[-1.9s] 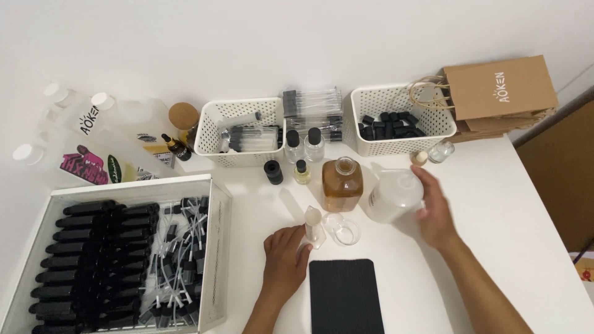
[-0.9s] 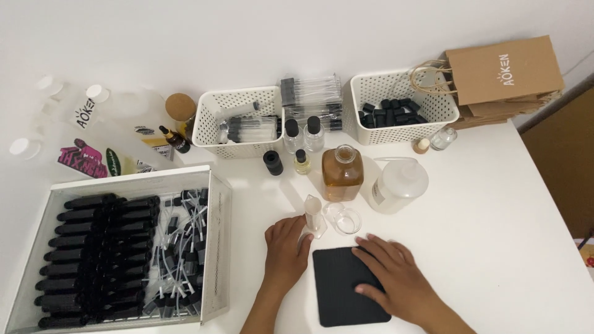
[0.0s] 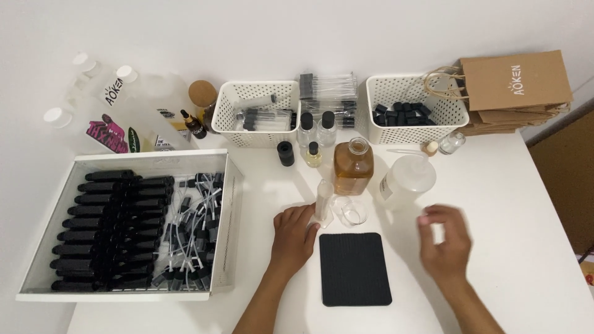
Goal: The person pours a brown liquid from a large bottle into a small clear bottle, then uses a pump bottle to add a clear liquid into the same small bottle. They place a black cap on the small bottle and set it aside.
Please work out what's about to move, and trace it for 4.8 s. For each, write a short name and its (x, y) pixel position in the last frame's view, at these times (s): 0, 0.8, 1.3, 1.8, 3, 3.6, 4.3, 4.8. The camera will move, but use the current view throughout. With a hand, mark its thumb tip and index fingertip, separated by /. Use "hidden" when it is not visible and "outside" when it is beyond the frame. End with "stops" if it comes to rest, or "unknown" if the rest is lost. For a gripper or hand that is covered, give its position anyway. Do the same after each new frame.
translucent plastic squeeze bottle: (407, 182) (416, 190) (423, 207) (409, 212) (408, 208) (409, 209) stops
right hand: (425, 218)/(423, 221) (395, 205)/(436, 170) (403, 239)/(436, 180) (393, 240)/(423, 185) (389, 239)/(420, 182) (390, 239)/(421, 182) (387, 242)/(418, 183) (385, 243)/(415, 185)

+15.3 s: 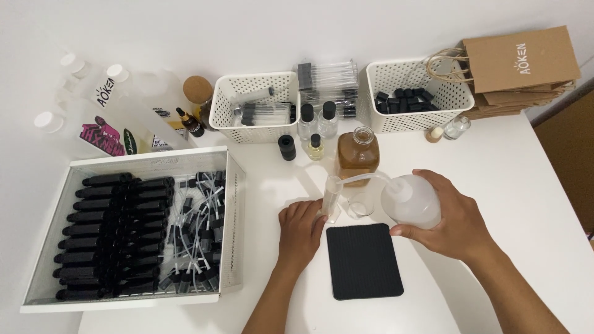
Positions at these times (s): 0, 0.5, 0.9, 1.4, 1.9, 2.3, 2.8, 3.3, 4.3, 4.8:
translucent plastic squeeze bottle: (411, 201) (413, 201) (413, 201) (412, 200) (412, 200) (412, 201) (411, 201) (411, 201) (417, 211) (443, 213)
right hand: (395, 230)/(421, 172) (397, 233)/(422, 171) (397, 233)/(421, 171) (397, 232)/(421, 171) (397, 233)/(421, 171) (397, 232)/(421, 171) (396, 231)/(420, 171) (396, 232)/(419, 170) (399, 240)/(437, 188) (419, 241)/(462, 196)

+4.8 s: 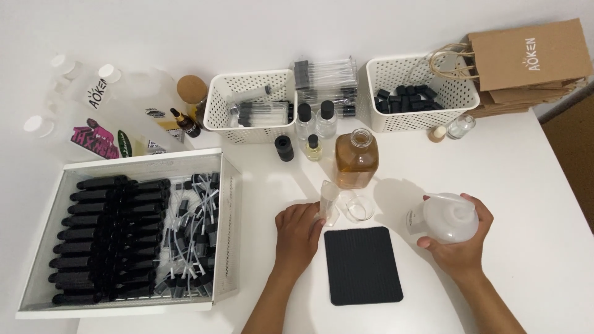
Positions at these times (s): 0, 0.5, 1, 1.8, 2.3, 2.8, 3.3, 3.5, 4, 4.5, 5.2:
small clear cup: (356, 208) (356, 208) (359, 208) (415, 137) (400, 140) stops
slim black bottle: hidden hidden hidden hidden hidden hidden hidden hidden hidden (83, 223) (46, 226)
left hand: (321, 220)/(321, 208) (321, 220)/(321, 209) (321, 220)/(320, 207) (321, 219)/(322, 207) (321, 221)/(321, 205) (320, 223)/(321, 204) (326, 225)/(320, 201) (314, 258)/(307, 228) (116, 229)/(105, 213) (100, 238)/(96, 223) (33, 237)/(38, 219)
right hand: (419, 247)/(465, 201) (469, 168)/(450, 176) (377, 201)/(366, 211) (427, 137)/(425, 144) (428, 133)/(419, 125) (524, 249)/(527, 257) (407, 264)/(401, 260) (403, 260)/(397, 255) (399, 260)/(394, 256) stops

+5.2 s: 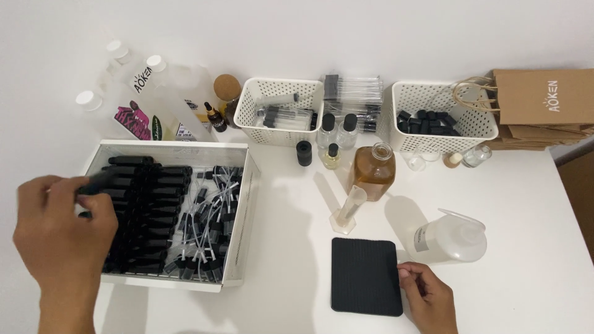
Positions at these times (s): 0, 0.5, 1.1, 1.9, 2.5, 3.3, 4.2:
slim black bottle: (89, 190) (272, 249) (286, 235) stops
black spray pump with clear tube: hidden hidden hidden hidden (222, 194) (224, 176) (269, 229)
left hand: (78, 198)/(85, 182) (275, 269)/(277, 230) (290, 242)/(289, 227) (196, 198)/(196, 187) (211, 202)/(208, 194) (195, 186)/(194, 196) (261, 266)/(265, 262)

